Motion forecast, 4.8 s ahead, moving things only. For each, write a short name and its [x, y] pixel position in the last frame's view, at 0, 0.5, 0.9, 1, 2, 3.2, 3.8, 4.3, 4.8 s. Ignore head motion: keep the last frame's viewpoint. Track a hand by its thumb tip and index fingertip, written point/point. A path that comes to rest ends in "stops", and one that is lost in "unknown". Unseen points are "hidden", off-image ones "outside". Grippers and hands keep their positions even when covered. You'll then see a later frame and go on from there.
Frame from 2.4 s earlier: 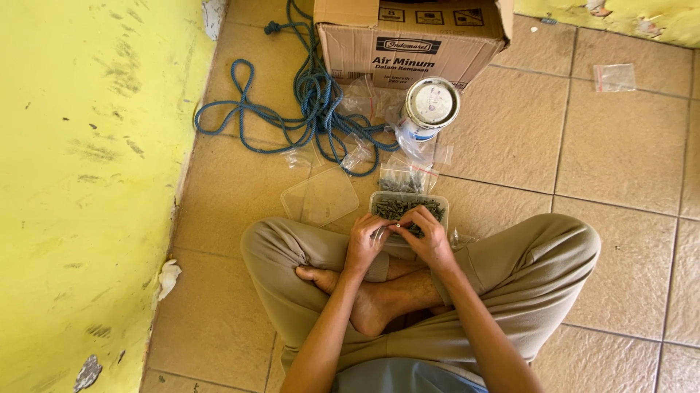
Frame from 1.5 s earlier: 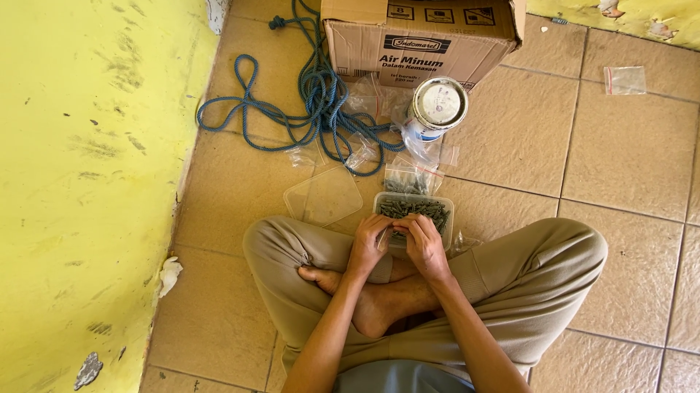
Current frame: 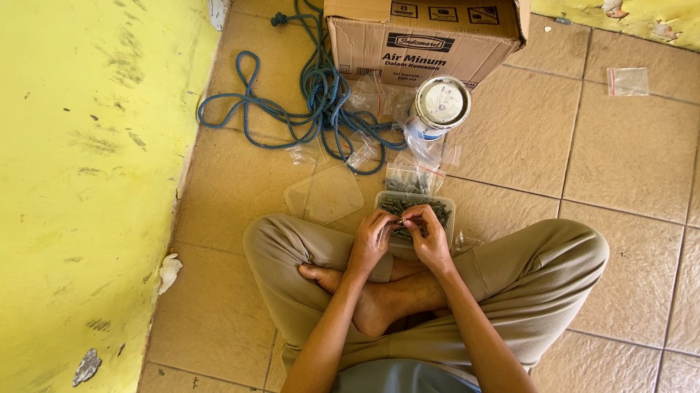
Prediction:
small clear zip bag of wall plugs: [384, 234] [383, 235] [383, 233] [384, 233] [397, 279] [405, 301] [406, 327] [433, 247] [399, 220]
left hand: [390, 224]/[399, 221] [389, 223]/[398, 221] [393, 224]/[397, 219] [395, 226]/[398, 219] [427, 287]/[407, 248] [439, 328]/[433, 259] [389, 294]/[435, 247] [416, 279]/[420, 254] [389, 224]/[382, 216]
right hand: [405, 219]/[403, 217] [398, 225]/[398, 223] [405, 223]/[402, 219] [399, 226]/[399, 215] [446, 299]/[425, 282] [422, 321]/[417, 308] [424, 315]/[416, 305] [462, 256]/[469, 253] [412, 233]/[417, 233]

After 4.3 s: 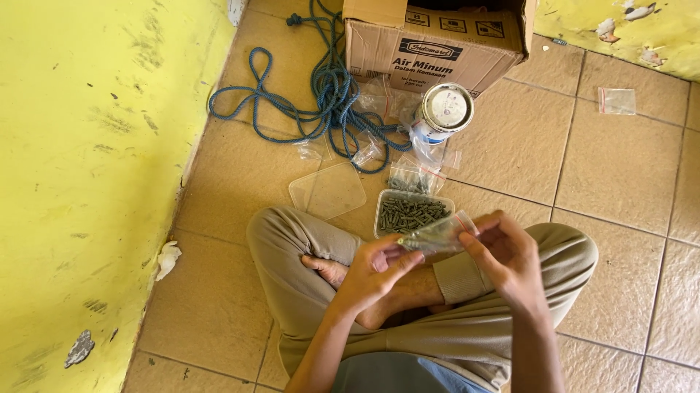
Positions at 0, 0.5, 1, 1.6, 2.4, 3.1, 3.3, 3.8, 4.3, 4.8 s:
small clear zip bag of wall plugs: [437, 235] [401, 212] [401, 209] [400, 211] [405, 206] [408, 207] [410, 204] [411, 203] [398, 228] [391, 218]
left hand: [420, 264]/[424, 241] [391, 216]/[384, 208] [398, 214]/[393, 203] [390, 210]/[391, 199] [394, 212]/[393, 199] [388, 205]/[390, 203] [391, 201]/[393, 199] [401, 216]/[395, 200] [418, 244]/[413, 210] [404, 214]/[401, 207]
right hand: [466, 243]/[472, 241] [414, 226]/[418, 226] [412, 224]/[411, 214] [414, 220]/[411, 215] [419, 212]/[416, 217] [425, 210]/[420, 218] [428, 209]/[422, 219] [435, 205]/[424, 216] [395, 242]/[400, 247] [433, 219]/[424, 214]

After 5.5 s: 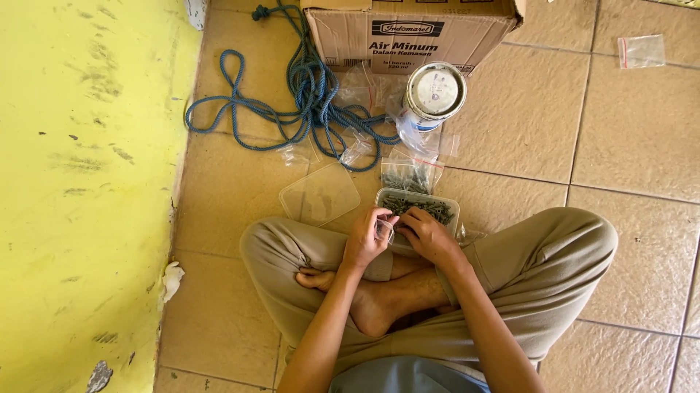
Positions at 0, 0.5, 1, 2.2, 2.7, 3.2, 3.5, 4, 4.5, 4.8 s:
left hand: [399, 219]/[390, 215] [397, 221]/[394, 210] [393, 218]/[402, 215] [392, 214]/[392, 213] [395, 214]/[393, 212] [384, 214]/[393, 209] [387, 216]/[392, 210] [391, 216]/[391, 213] [381, 215]/[391, 213] [380, 215]/[392, 212]
right hand: [401, 231]/[400, 228] [408, 217]/[404, 210] [399, 222]/[405, 221] [421, 230]/[418, 222] [408, 236]/[402, 216] [432, 235]/[430, 228] [407, 230]/[409, 224] [406, 230]/[407, 227] [424, 218]/[422, 211] [418, 220]/[419, 211]

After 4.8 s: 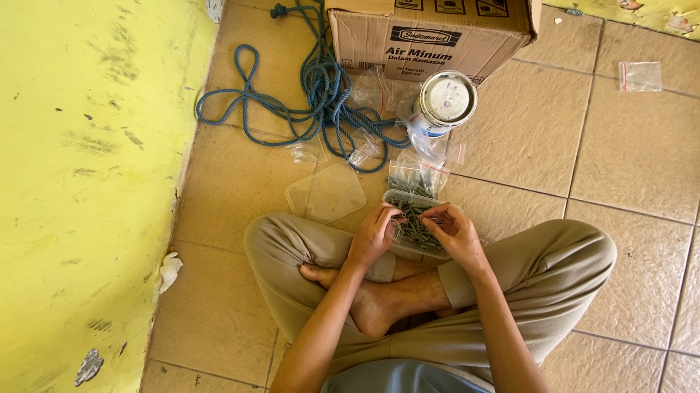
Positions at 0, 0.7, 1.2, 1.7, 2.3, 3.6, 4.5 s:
left hand: [389, 216]/[401, 213] [397, 215]/[401, 214] [394, 215]/[402, 213] [403, 217]/[405, 213] [404, 218]/[405, 215] [398, 221]/[405, 215] [397, 223]/[407, 217]
right hand: [425, 223]/[426, 214] [424, 218]/[415, 214] [419, 225]/[418, 213] [412, 220]/[414, 213] [411, 221]/[409, 216] stops

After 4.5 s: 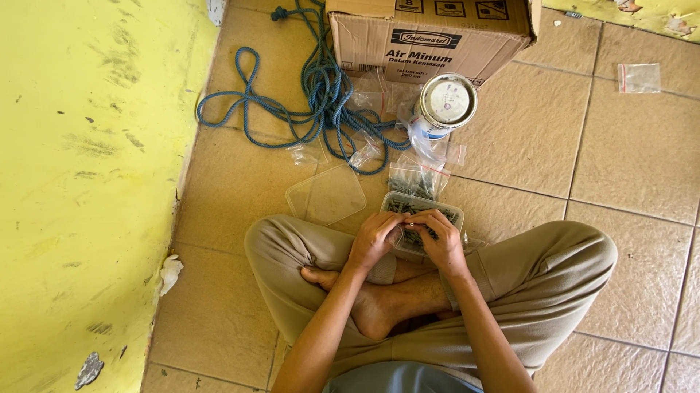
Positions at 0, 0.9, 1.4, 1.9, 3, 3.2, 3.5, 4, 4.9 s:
small clear zip bag of wall plugs: [395, 235] [393, 235] [393, 236] [394, 238] [402, 288] [399, 281] [397, 285] [403, 292] [407, 301]
small bunch of grey wall plugs: hidden hidden hidden hidden [429, 262] [429, 262] [427, 268] [430, 268] [441, 275]
left hand: [398, 226]/[408, 220] [401, 224]/[406, 223] [405, 225]/[407, 222] [405, 227]/[407, 223] [412, 277]/[420, 263] [411, 277]/[424, 261] [423, 270]/[427, 264] [416, 285]/[424, 269] [431, 294]/[438, 286]
right hand: [412, 224]/[407, 223] [409, 222]/[406, 223] [403, 226]/[408, 222] [408, 225]/[411, 227] [432, 259]/[429, 254] [435, 260]/[429, 252] [435, 263]/[430, 252] [436, 266]/[445, 257] [449, 266]/[446, 247]

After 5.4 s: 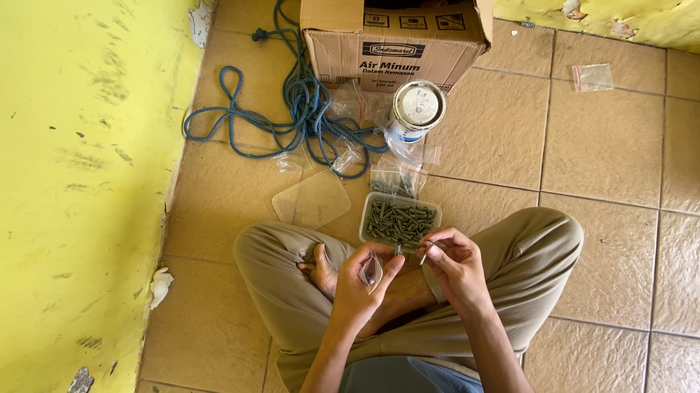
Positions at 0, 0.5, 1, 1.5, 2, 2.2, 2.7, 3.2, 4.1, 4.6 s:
small clear zip bag of wall plugs: [371, 272] [381, 277] [387, 275] [391, 284] [394, 273] [406, 272] [406, 255] [413, 242] [417, 239] [413, 233]
small bunch of grey wall plugs: [428, 252] [409, 255] [415, 258] hidden hidden hidden hidden hidden hidden hidden
left hand: [402, 264]/[397, 259] [412, 272]/[402, 268] [420, 277]/[399, 265] [410, 288]/[404, 272] [427, 294]/[409, 256] [427, 312]/[417, 235] [422, 281]/[402, 236] [405, 256]/[394, 237] [407, 264]/[402, 250] [404, 253]/[400, 232]
right hand: [430, 249]/[430, 240] [414, 262]/[411, 248] [430, 259]/[423, 246] [411, 293]/[398, 279] [409, 288]/[401, 280] [425, 281]/[424, 276] [426, 253]/[429, 253] [434, 244]/[434, 244] [439, 248]/[438, 249] [445, 220]/[434, 226]

